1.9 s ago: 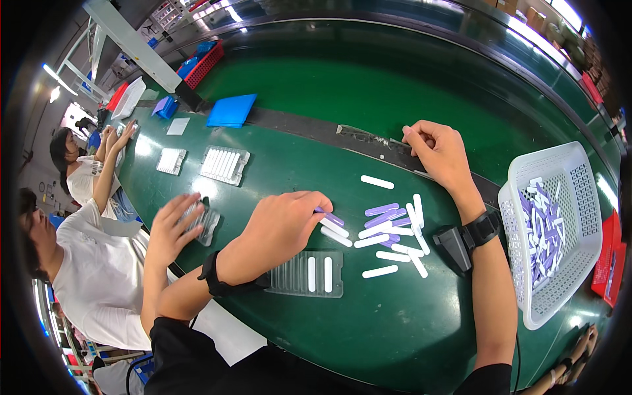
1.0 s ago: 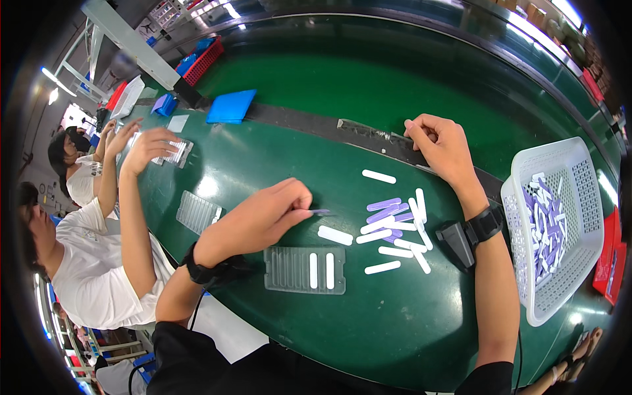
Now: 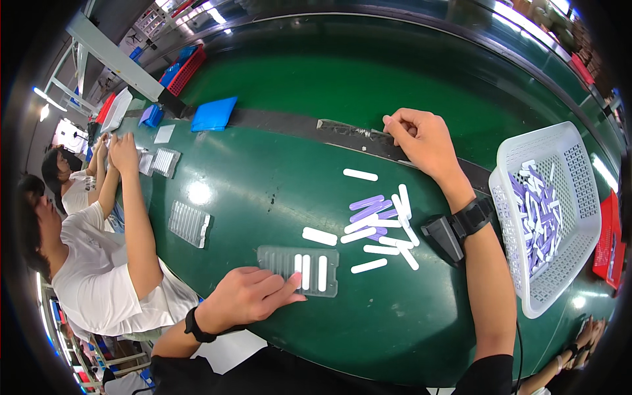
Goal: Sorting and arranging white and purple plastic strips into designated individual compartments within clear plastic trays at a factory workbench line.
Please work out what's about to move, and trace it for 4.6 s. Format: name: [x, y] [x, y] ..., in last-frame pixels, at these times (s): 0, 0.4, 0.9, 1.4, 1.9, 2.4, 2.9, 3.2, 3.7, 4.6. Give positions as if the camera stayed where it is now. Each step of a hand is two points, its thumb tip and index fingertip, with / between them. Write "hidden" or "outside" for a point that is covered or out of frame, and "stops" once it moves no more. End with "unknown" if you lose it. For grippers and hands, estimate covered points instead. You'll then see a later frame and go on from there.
white and purple plastic strip: [298, 271] [323, 262] stops
white and purple plastic strip: [366, 202] [366, 202] [357, 193] [335, 246] [336, 258] [339, 267] stops
white and purple plastic strip: [366, 211] [366, 211] [366, 211] [366, 211] [366, 211] [366, 211] [343, 207] [314, 240] [300, 250] hidden
white and purple plastic strip: hidden hidden hidden hidden hidden [378, 217] [348, 213] [321, 230] [354, 210] [354, 210]
left hand: [298, 300]/[297, 274] [357, 216]/[355, 209] [349, 194]/[348, 188] [336, 249]/[335, 243] [336, 290]/[337, 263] [362, 215]/[354, 208] [331, 213]/[325, 215] [305, 228]/[308, 225] [306, 237]/[301, 237] [319, 282]/[302, 269]
right hand: [387, 121]/[393, 134] [386, 121]/[392, 135] [386, 122]/[392, 136] [387, 122]/[392, 135] [387, 122]/[393, 136] [386, 123]/[393, 137] [385, 124]/[391, 136] [366, 146]/[376, 153] [362, 149]/[379, 161] [366, 145]/[381, 161]

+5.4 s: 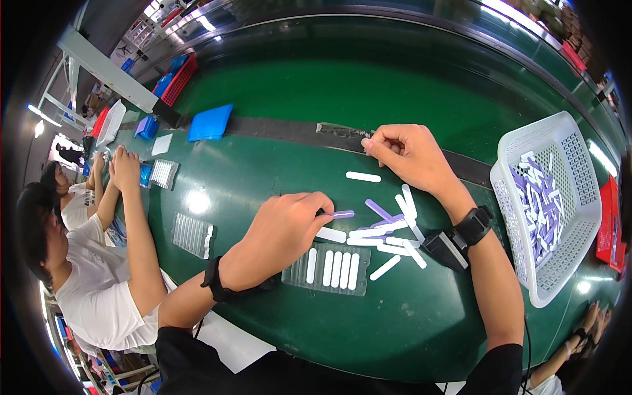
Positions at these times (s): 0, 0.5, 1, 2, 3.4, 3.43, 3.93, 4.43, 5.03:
white and purple plastic strip: [339, 214] [301, 241] [304, 265] stops
white and purple plastic strip: [379, 210] [379, 210] [379, 210] [364, 198] [319, 263] [319, 263] [321, 271] stops
white and purple plastic strip: hidden hidden hidden [386, 223] [386, 223] [386, 223] [386, 223] [387, 222] [371, 215]
left hand: [328, 219]/[324, 210] [293, 256]/[292, 245] [315, 277]/[310, 269] [354, 201]/[350, 193] [300, 294]/[320, 270] [298, 294]/[319, 271] [349, 254]/[352, 241] [379, 227]/[372, 222] [380, 226]/[375, 215]

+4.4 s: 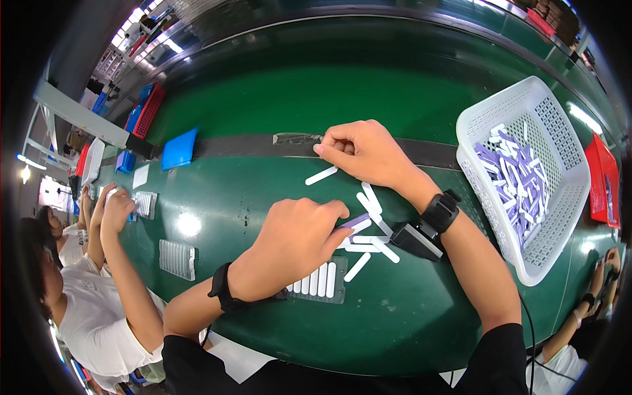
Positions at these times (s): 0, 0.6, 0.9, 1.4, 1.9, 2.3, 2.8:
clear plastic tray: [307, 277] [307, 277] [307, 277] [307, 277] [307, 277] [291, 283] [310, 337]
white and purple plastic strip: [306, 279] [306, 279] [306, 279] [306, 279] [306, 279] [294, 283] [309, 336]
white and purple plastic strip: [322, 279] [322, 279] [322, 279] [322, 279] [322, 279] [325, 304] [329, 334]
white and purple plastic strip: [290, 282] [290, 282] [290, 282] [290, 282] [290, 282] [277, 285] [292, 339]
white and purple plastic strip: [280, 274] [280, 274] [280, 274] [280, 274] [280, 274] [269, 286] [282, 340]
white and purple plastic strip: [298, 280] [298, 280] [298, 280] [298, 280] [298, 280] [285, 284] [301, 338]
white and purple plastic strip: [353, 222] [335, 217] [346, 218] [266, 253] [274, 279] [262, 287] [276, 342]
left hand: [346, 228]/[339, 224] [348, 227]/[342, 216] [342, 218]/[335, 214] [263, 262]/[260, 250] [280, 306]/[278, 286] [274, 310]/[256, 279] [277, 336]/[269, 335]
right hand: [320, 150]/[332, 157] [317, 150]/[330, 156] [318, 151]/[331, 157] [321, 151]/[333, 157] [317, 277]/[323, 245] [311, 297]/[296, 267] [342, 317]/[307, 305]

